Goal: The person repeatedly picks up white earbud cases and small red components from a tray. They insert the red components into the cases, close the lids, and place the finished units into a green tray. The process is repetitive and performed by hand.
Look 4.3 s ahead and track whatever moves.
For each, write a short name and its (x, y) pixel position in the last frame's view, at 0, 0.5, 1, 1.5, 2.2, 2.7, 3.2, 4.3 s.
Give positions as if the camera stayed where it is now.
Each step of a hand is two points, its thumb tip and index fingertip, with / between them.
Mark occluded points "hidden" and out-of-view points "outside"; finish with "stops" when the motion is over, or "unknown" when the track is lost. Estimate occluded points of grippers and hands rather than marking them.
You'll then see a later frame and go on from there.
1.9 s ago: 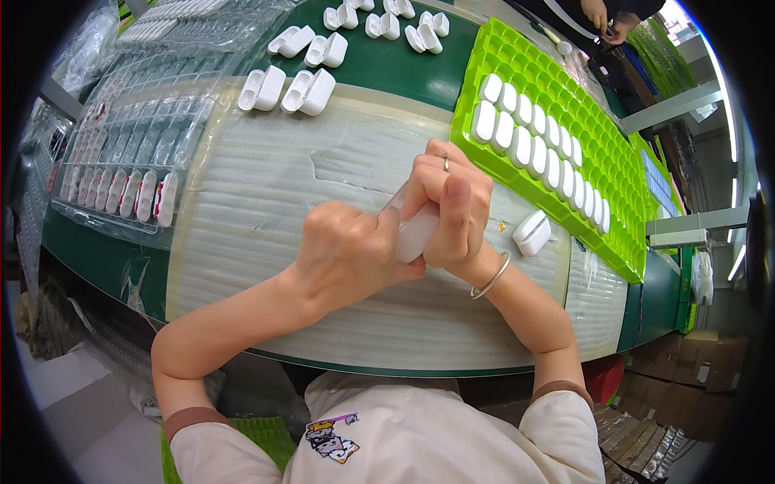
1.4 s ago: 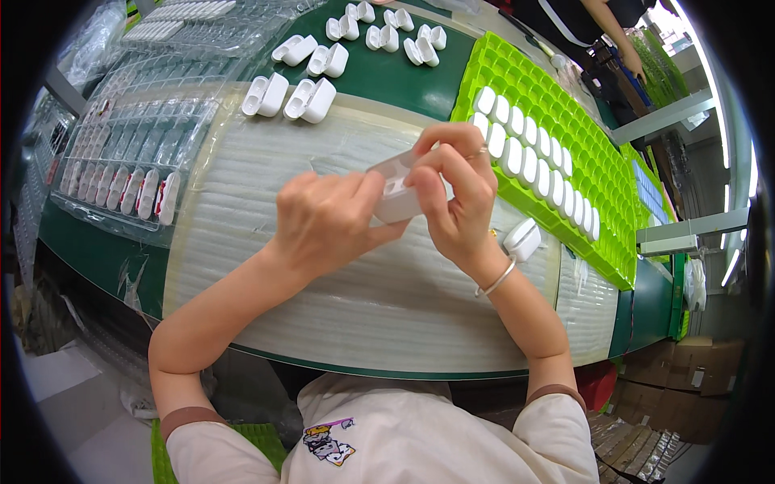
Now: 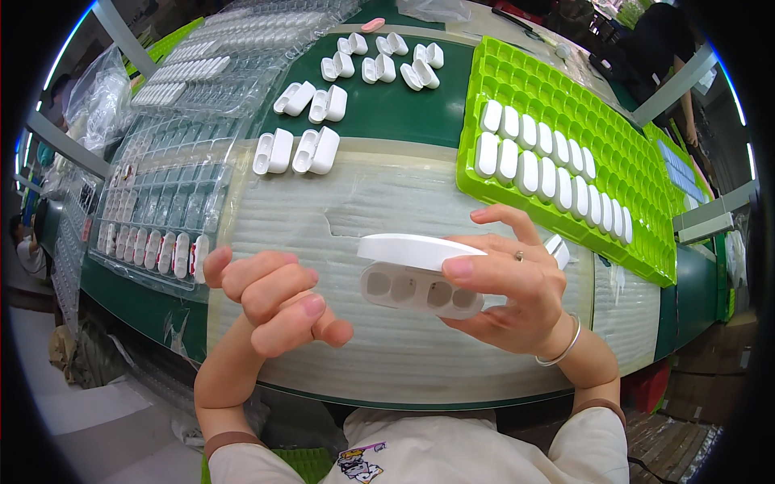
white earbud case: (421, 273) (403, 269) (411, 254) (414, 255) (489, 214) (615, 176) hidden (602, 176)
white earbud case: (419, 75) (419, 75) (419, 75) (419, 75) (419, 75) (419, 75) (419, 75) (410, 201)
left hand: (353, 337)/(313, 310) (394, 329)/(390, 314) (337, 230)/(311, 256) (387, 300)/(342, 212) (397, 263)/(391, 216) (372, 239)/(378, 209) (381, 228)/(388, 201) (176, 115)/(167, 113)
right hand: (434, 302)/(435, 267) (428, 293)/(406, 259) (431, 279)/(421, 238) (428, 283)/(443, 196) (468, 232)/(477, 200) (609, 169)/(597, 162) (472, 83)/(442, 69) (419, 232)/(426, 216)

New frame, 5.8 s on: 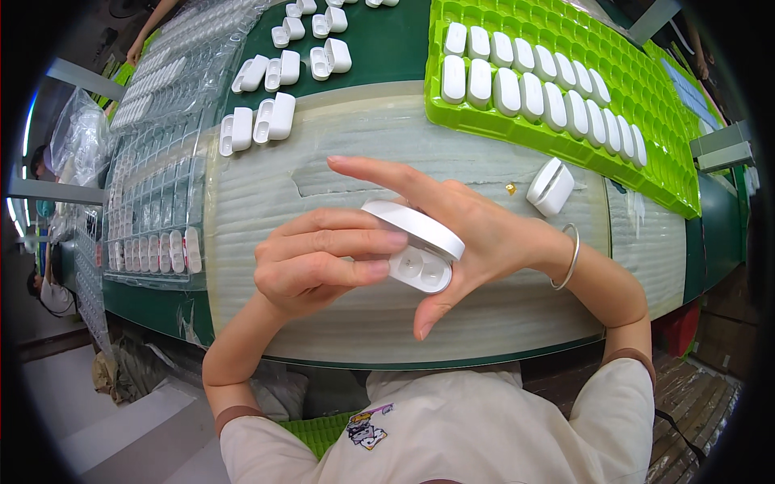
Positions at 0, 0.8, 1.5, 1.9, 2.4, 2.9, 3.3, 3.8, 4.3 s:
white earbud case: (414, 246) (414, 284) (415, 284) (408, 246) (416, 293) (396, 307) (386, 303) (389, 268) (375, 196)
white and red case insert: (415, 266) (424, 305) (410, 298) (417, 257) (423, 307) (407, 323) (407, 318) (404, 272) (389, 185)
left hand: (388, 279)/(378, 269) (392, 313)/(398, 302) (399, 432)/(418, 444) (384, 354)/(368, 327) (388, 375)/(419, 306) (309, 401)/(257, 362) (359, 373)/(355, 385) (377, 312)/(330, 287) (376, 226)/(357, 202)
right hand: (417, 337)/(341, 162) (444, 389)/(337, 199) (422, 376)/(364, 260) (466, 369)/(374, 196) (434, 418)/(333, 250) (478, 420)/(340, 281) (496, 414)/(337, 270) (450, 385)/(354, 214) (392, 245)/(388, 129)

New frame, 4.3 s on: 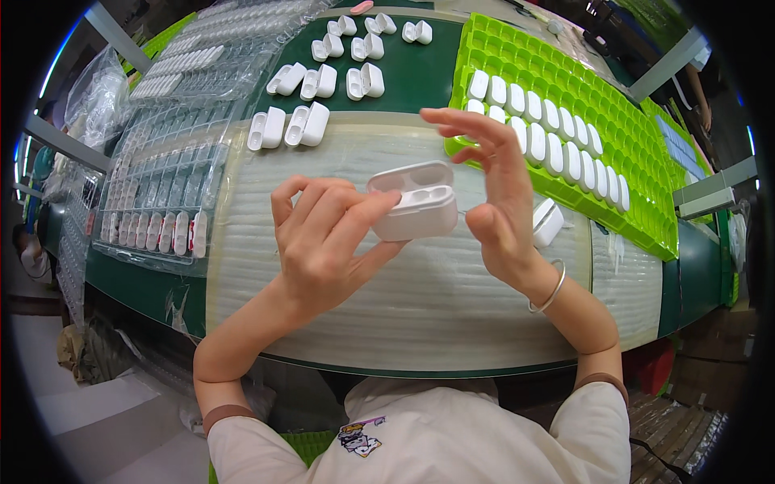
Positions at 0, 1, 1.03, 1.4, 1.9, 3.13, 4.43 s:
white earbud case: (414, 203) (401, 233) (401, 233) (385, 185) (415, 228) (391, 209) (606, 150)
white and red case insert: (419, 198) (405, 186) (405, 185) (400, 181) (418, 246) hidden hidden
left hand: (399, 234)/(393, 208) (417, 256)/(382, 260) (418, 254)/(383, 257) (397, 215)/(362, 207) (383, 222)/(347, 224) (397, 295)/(335, 250) (294, 121)/(287, 108)
right hand: (438, 237)/(434, 151) (426, 166)/(413, 212) (424, 166)/(413, 211) (393, 194)/(400, 143) (414, 267)/(422, 183) (407, 247)/(407, 141) (613, 147)/(603, 133)

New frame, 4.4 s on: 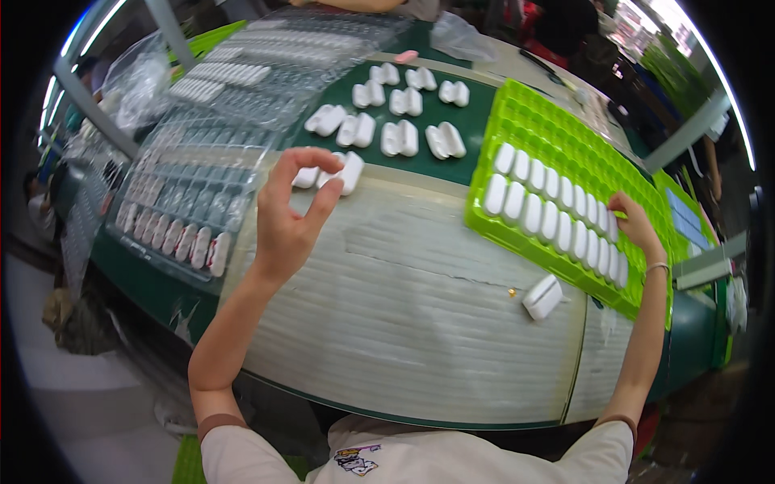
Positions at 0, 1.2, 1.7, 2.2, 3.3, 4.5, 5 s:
white earbud case: (444, 140) (445, 139) (417, 224) (420, 284) (422, 296) (452, 335) (447, 341)
white and red case insert: hidden (153, 186) (236, 143) (404, 231) (427, 280) (431, 364) (435, 360)
left hand: (332, 179)/(326, 164) (159, 190)/(152, 192) (221, 136)/(243, 131) (397, 230)/(407, 221) (412, 287)/(422, 261) (411, 352)/(409, 354) (410, 350)/(413, 349)
right hand: (620, 222)/(613, 208) (470, 155)/(458, 141) (435, 241)/(442, 232) (419, 299)/(412, 262) (415, 306)/(417, 267) (437, 403)/(411, 274) (426, 398)/(408, 268)

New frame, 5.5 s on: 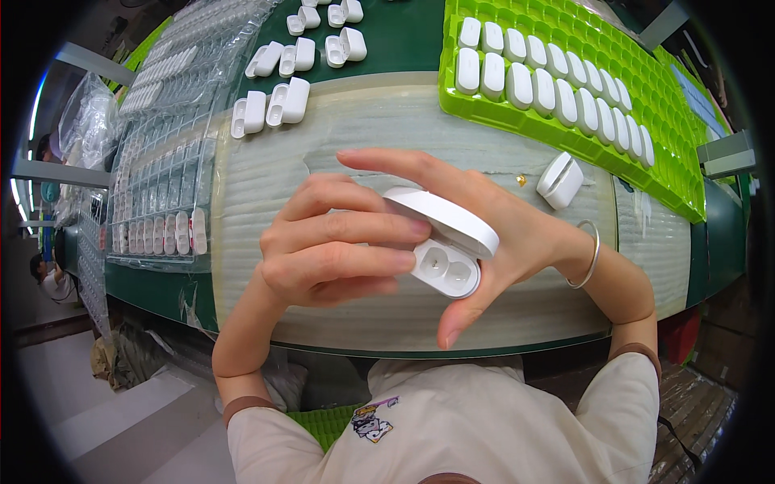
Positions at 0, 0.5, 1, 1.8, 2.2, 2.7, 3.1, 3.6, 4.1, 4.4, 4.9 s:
white earbud case: (441, 240) (409, 199) (384, 182) (401, 207) (392, 186) (401, 190) (405, 177) (394, 156) (400, 219) (398, 233) (399, 229)
white and red case insert: (436, 264) (413, 208) (367, 176) hidden hidden hidden (400, 184) (396, 166) (408, 230) (405, 245) (408, 219)
left hand: (403, 272)/(407, 252) (389, 223)/(384, 201) (404, 205)/(352, 190) (420, 231)/(376, 237) (413, 209)/(370, 219) (421, 223)/(380, 233) (423, 207)/(359, 218) (388, 188)/(334, 182) (391, 351)/(335, 298) (395, 345)/(372, 287) (382, 295)/(379, 228)
right hand: (453, 356)/(359, 161) (449, 326)/(389, 94) (377, 131)/(400, 157) (393, 123)/(399, 186) (378, 119)/(399, 164) (394, 112)/(400, 170) (447, 100)/(420, 154) (400, 213)/(388, 104) (426, 290)/(398, 141) (417, 294)/(392, 161) (410, 264)/(393, 173)

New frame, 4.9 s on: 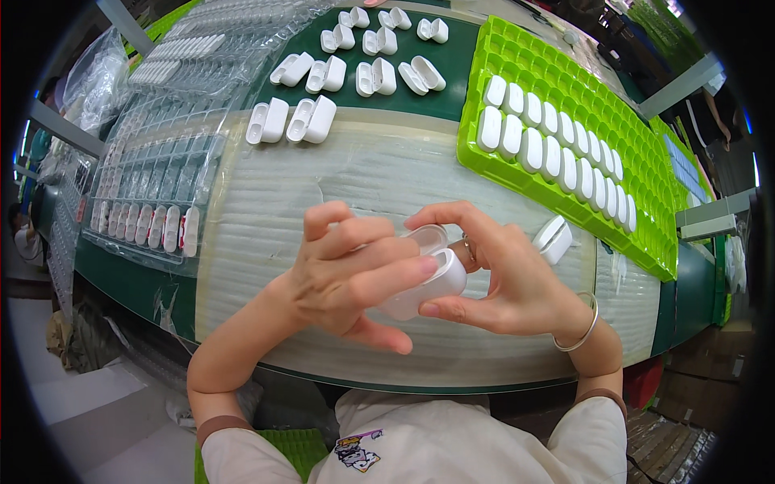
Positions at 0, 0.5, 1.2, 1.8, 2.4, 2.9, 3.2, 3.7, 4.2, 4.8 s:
white earbud case: (424, 271) (431, 266) (432, 272) (477, 199) (427, 226) (437, 224) (423, 290) (417, 268) (426, 250) (442, 270)
white and red case insert: (434, 264) (437, 280) (438, 284) (476, 216) (452, 243) (442, 240) (439, 291) (423, 278) (439, 263) (451, 273)
left hand: (410, 331)/(421, 271) (316, 226)/(295, 199) (363, 372)/(350, 365) (383, 278)/(366, 221) (433, 312)/(442, 279) (411, 304)/(412, 258) (425, 350)/(432, 290) (393, 346)/(333, 301) (413, 333)/(399, 328) (435, 309)/(423, 277)
right hand: (430, 305)/(425, 219) (449, 304)/(442, 215) (452, 299)/(446, 235) (472, 233)/(509, 166) (444, 261)/(453, 196) (444, 258)/(459, 187) (443, 311)/(420, 247) (440, 298)/(429, 228) (440, 283)/(445, 216) (441, 282)/(439, 234)

